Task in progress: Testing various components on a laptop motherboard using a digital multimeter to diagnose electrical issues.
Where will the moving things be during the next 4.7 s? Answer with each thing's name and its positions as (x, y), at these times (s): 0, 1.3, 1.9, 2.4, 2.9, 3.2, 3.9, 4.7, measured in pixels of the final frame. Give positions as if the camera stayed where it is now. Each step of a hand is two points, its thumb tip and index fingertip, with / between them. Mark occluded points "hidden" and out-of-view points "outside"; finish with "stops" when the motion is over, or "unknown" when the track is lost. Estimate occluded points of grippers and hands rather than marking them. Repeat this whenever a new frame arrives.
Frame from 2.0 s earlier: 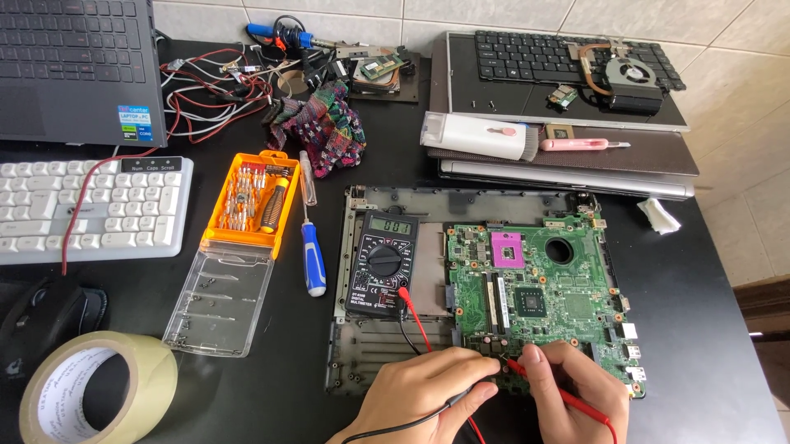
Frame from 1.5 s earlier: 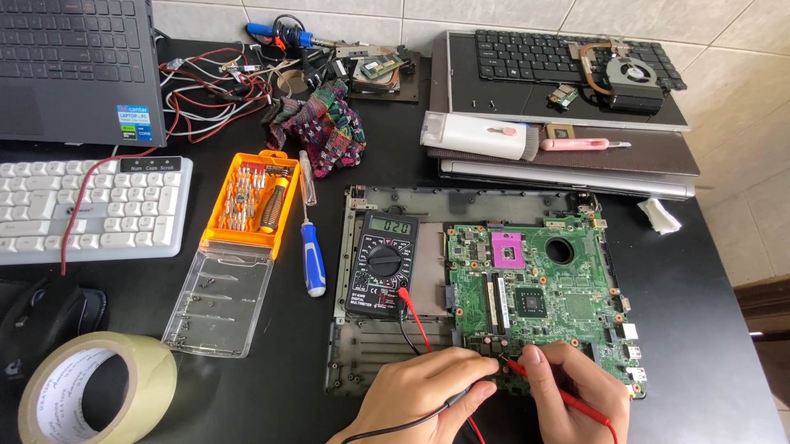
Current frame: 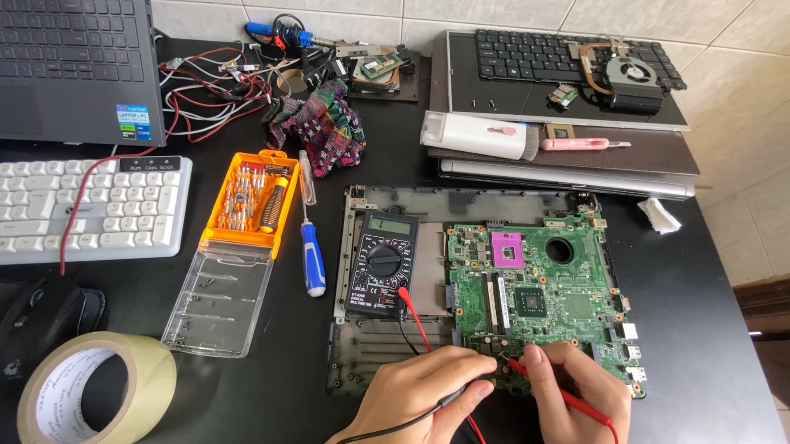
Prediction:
right hand: (528, 348)/(524, 375) (529, 350)/(524, 378) (529, 350)/(523, 376) (528, 350)/(522, 376) (530, 350)/(522, 376) (530, 348)/(521, 373) (529, 348)/(522, 371) (546, 350)/(531, 373)

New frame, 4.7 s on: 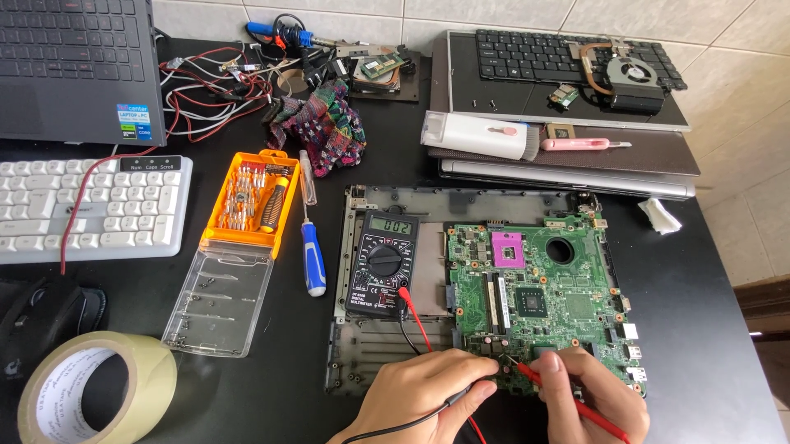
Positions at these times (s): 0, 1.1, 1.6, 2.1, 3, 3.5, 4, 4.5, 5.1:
right hand: (546, 350)/(531, 373) (528, 350)/(522, 375) (528, 349)/(522, 376) (540, 348)/(527, 379) (530, 350)/(521, 371) stops

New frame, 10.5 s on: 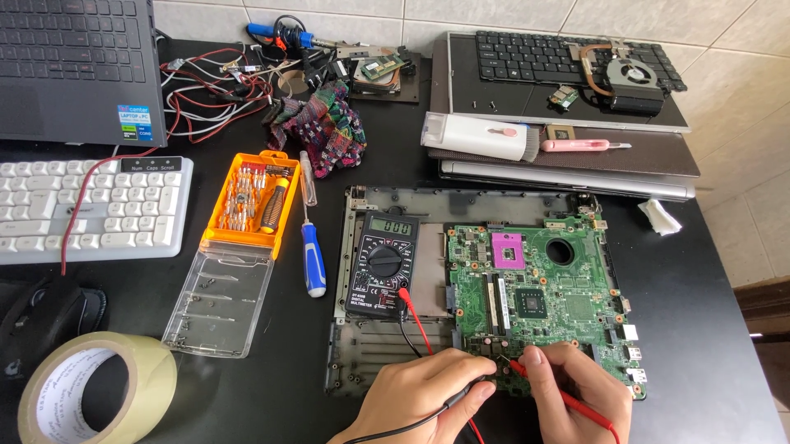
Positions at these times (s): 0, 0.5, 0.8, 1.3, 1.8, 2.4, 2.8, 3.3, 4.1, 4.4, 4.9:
red multimeter probe: (563, 396) (562, 396) (562, 396) (562, 396) (563, 395) (585, 388) (593, 356) (557, 351) (548, 333) stops
black multimeter probe: (459, 395) (459, 395) (460, 396) (460, 395) (460, 396) (480, 384) (489, 365) (488, 355) (499, 352) stops
left hand: (489, 385)/(496, 369) (489, 385)/(496, 369) (490, 385)/(497, 369) (488, 386)/(495, 370) (490, 385)/(496, 369) (508, 372)/(516, 359) (513, 348)/(527, 341) (502, 339)/(507, 318) (511, 339)/(513, 309) stops
right hand: (529, 350)/(521, 373) (528, 349)/(519, 372) (528, 349)/(520, 373) (528, 350)/(522, 374) (528, 350)/(519, 371) (545, 342)/(544, 365) (555, 338)/(557, 328) (534, 335)/(525, 320) (530, 323)/(521, 306) stops

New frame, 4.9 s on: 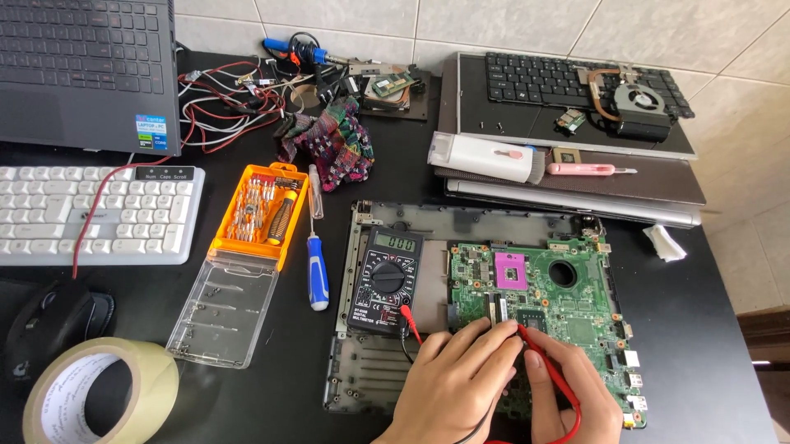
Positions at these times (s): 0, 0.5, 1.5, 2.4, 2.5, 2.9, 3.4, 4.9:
red multimeter probe: (548, 363) (548, 370) (550, 373) (550, 373) (552, 373) (551, 374) (557, 376) (551, 368)

